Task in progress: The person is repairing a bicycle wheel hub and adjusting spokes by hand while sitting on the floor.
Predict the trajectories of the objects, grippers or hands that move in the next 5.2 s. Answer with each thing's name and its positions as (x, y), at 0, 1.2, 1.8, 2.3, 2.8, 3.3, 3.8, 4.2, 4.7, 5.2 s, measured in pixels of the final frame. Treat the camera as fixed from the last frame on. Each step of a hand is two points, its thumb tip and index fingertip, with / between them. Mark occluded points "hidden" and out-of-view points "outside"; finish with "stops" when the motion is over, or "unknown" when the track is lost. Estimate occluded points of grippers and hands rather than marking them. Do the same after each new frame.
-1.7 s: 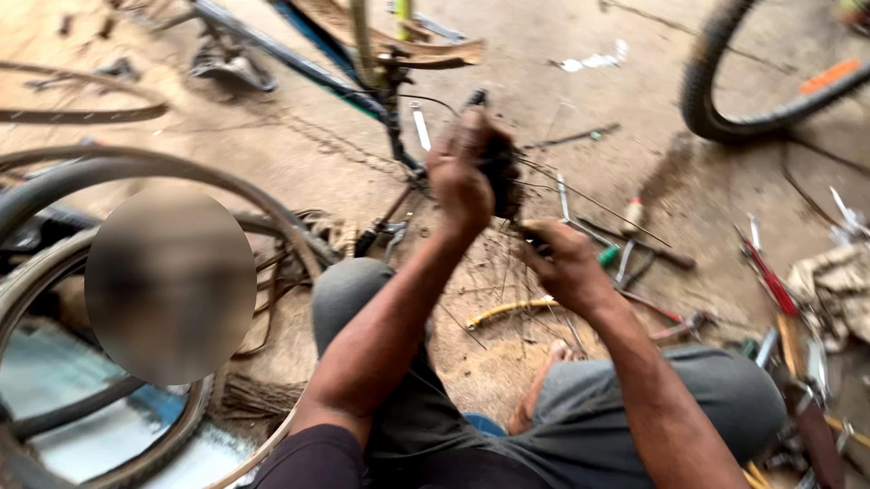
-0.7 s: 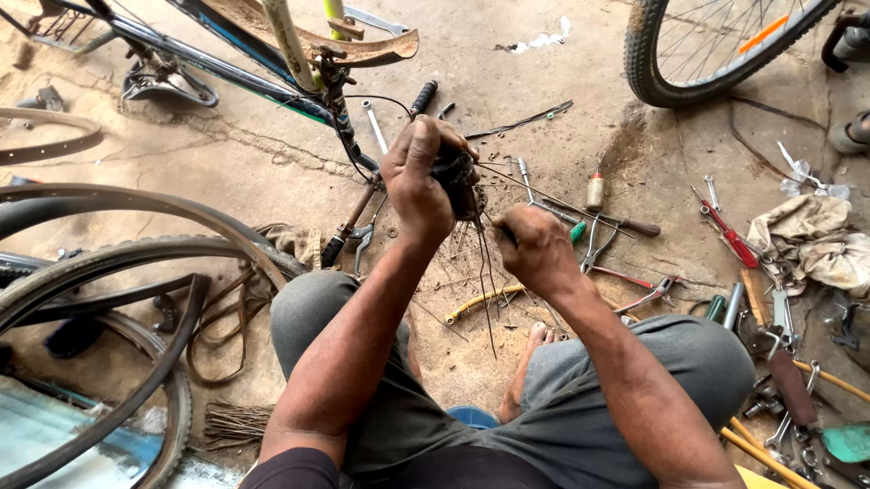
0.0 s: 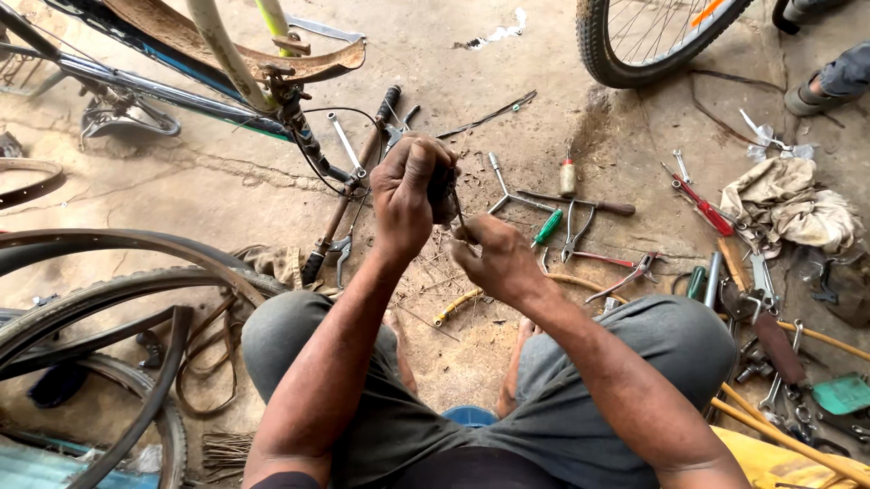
bicycle wheel hub with loose spokes: (442, 187) (441, 208) (452, 223) (419, 192) (425, 200) (424, 207) (419, 203) (431, 197) (455, 305) (467, 311)
left hand: (420, 148)/(445, 165) (445, 163)/(451, 178) (453, 161)/(460, 178) (419, 151)/(424, 162) (411, 147)/(430, 162) (394, 149)/(428, 165) (381, 158)/(424, 168) (381, 172)/(404, 213) (484, 289)/(480, 231) (468, 287)/(464, 228)
right hand: (450, 241)/(464, 238) (469, 218)/(477, 213) (447, 261)/(454, 238) (471, 243)/(480, 241) (467, 252)/(481, 234) (437, 279)/(448, 220) (441, 258)/(452, 256) (487, 233)/(494, 228) (516, 248)/(504, 248) (601, 262)/(619, 240)

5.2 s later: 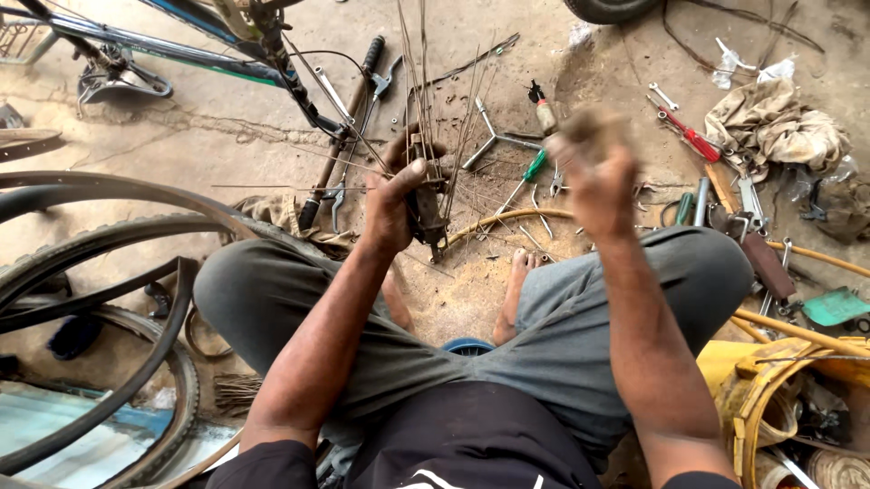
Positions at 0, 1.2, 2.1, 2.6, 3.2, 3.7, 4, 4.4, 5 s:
bicycle wheel hub with loose spokes: (426, 201) (463, 212) (479, 225) (504, 282) (505, 234) (508, 131) (465, 124) (421, 129) (429, 150)
small oil bottle with red nozzle: (545, 115) (545, 115) (545, 115) (545, 115) (612, 255) (567, 331) (575, 416) (590, 414) (589, 416)
left hand: (422, 169)/(420, 123) (469, 211)/(471, 151) (496, 236)/(487, 185) (507, 272)/(503, 243) (495, 219)/(496, 195) (503, 102)/(509, 97) (450, 91)/(460, 74) (397, 95)/(406, 72) (406, 114)/(409, 100)
right hand: (551, 142)/(569, 122) (509, 181)/(506, 163) (694, 191)/(678, 181) (650, 257)/(665, 256) (618, 250)/(641, 245) (560, 323)/(587, 318) (563, 400)/(593, 404) (577, 406)/(615, 421) (616, 313)/(661, 306)

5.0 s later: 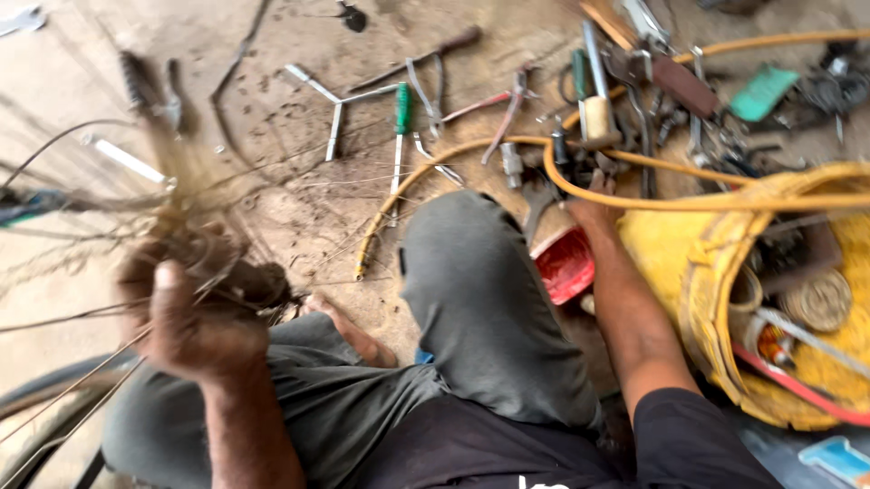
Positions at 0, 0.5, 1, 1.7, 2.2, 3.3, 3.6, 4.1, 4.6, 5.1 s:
bicycle wheel hub with loose spokes: (228, 276) (230, 250) (285, 249) (296, 282) (297, 276) (290, 238) (282, 236) (311, 258) (339, 264) (363, 242)
dark greasy rag: (587, 168) (506, 77) outside (356, 28) outside (447, 32) (503, 80) (487, 210) stops
left hand: (166, 270)/(159, 249) (178, 248)/(160, 218) (260, 245)/(252, 228) (280, 291)/(278, 274) (291, 275)/(287, 260) (286, 246)/(273, 231) (256, 238)/(241, 220) (292, 251)/(281, 219) (286, 244)/(282, 215) (360, 238)/(378, 236)
right hand: (563, 199)/(600, 165) (563, 216)/(560, 199) outside (374, 63)/(362, 39) outside (458, 40)/(455, 37) (505, 71)/(505, 57) (365, 162)/(337, 109) (325, 200)/(316, 168) (331, 187)/(335, 169)

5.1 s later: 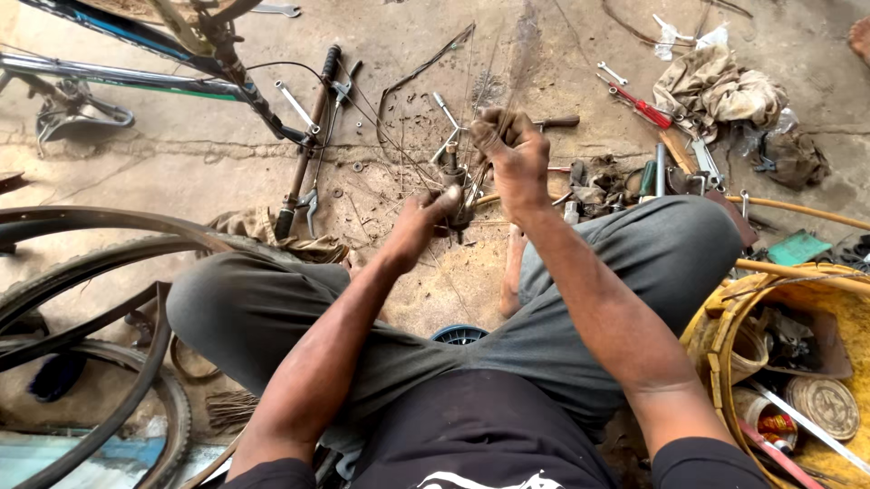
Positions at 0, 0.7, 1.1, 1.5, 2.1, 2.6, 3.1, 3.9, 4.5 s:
bicycle wheel hub with loose spokes: (455, 194) (431, 180) (425, 188) (428, 186) (429, 179) (437, 180) (440, 182) (423, 177) (407, 171)
left hand: (452, 192)/(457, 209) (434, 175)/(428, 174) (427, 174)/(418, 172) (417, 167)/(416, 173) (435, 171)/(422, 167) (429, 168)/(432, 170) (426, 165)/(435, 173) (397, 159)/(412, 159) (380, 161)/(399, 156)
right hand: (476, 123)/(479, 120) (459, 159)/(456, 142) (470, 151)/(473, 122) (453, 167)/(454, 142) (465, 172)/(480, 132) (477, 160)/(466, 144) (479, 167)/(469, 171) (454, 208)/(458, 188) (472, 237)/(461, 227)

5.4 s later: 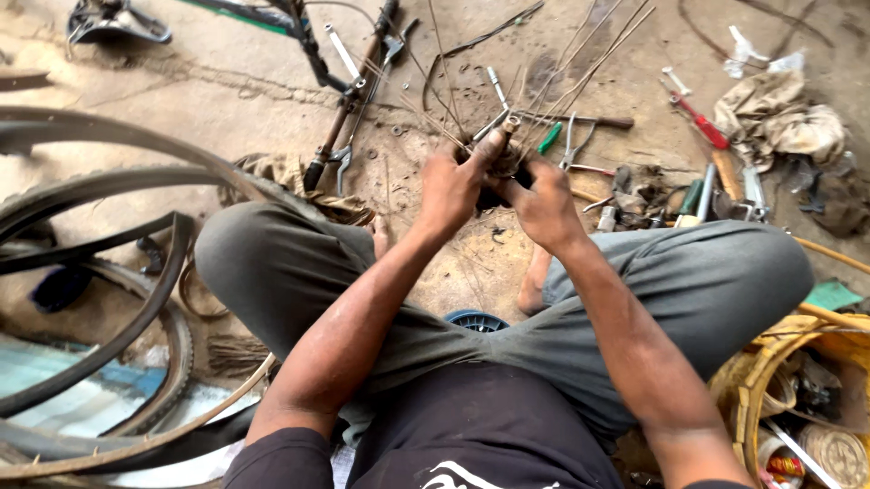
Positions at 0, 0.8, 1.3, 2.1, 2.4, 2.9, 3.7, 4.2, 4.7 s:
bicycle wheel hub with loose spokes: (502, 160) (490, 168) (491, 151) (433, 46) (411, 15) (433, 21) (442, 40) (458, 46) (458, 69)
left hand: (497, 136)/(496, 150) (493, 140)/(488, 132) (515, 148)/(490, 126) (443, 2)/outside outside outside (427, 0)/outside outside/(444, 9) (465, 27)/(478, 47)
right hand: (494, 180)/(496, 170) (510, 179)/(518, 157) (527, 165)/(533, 157) (485, 24)/(483, 36) (441, 66)/(456, 59) outside (487, 8)/(491, 11) outside outside

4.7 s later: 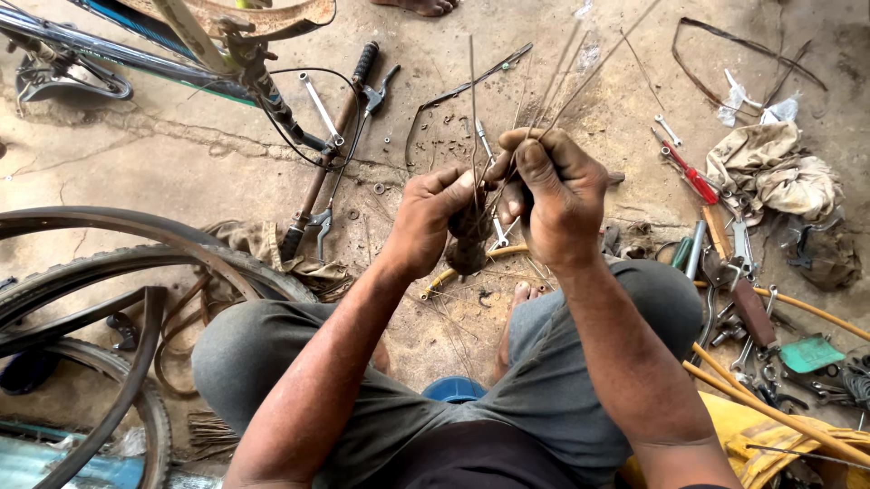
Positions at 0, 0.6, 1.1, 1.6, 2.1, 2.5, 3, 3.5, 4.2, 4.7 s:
bicycle wheel hub with loose spokes: (469, 231) (434, 186) (450, 188) (435, 188) (425, 184) (419, 171) (404, 177) (405, 170) (389, 197) (412, 171)
left hand: (473, 179)/(486, 190) (463, 163)/(463, 152) (472, 175)/(470, 171) (462, 170)/(453, 157) (456, 164)/(443, 152) (430, 137)/(411, 135) (363, 110)/(379, 124) (323, 137)/(382, 111) (332, 168)/(382, 129) (378, 175)/(405, 130)
right hand: (535, 153)/(512, 148) (539, 159)/(531, 135) (571, 114)/(552, 123) (491, 152)/(499, 144) (495, 186)/(506, 118) (425, 229)/(446, 234) (424, 255)/(437, 260) (426, 271)/(433, 269) (438, 241)/(435, 221) (461, 210)/(461, 196)

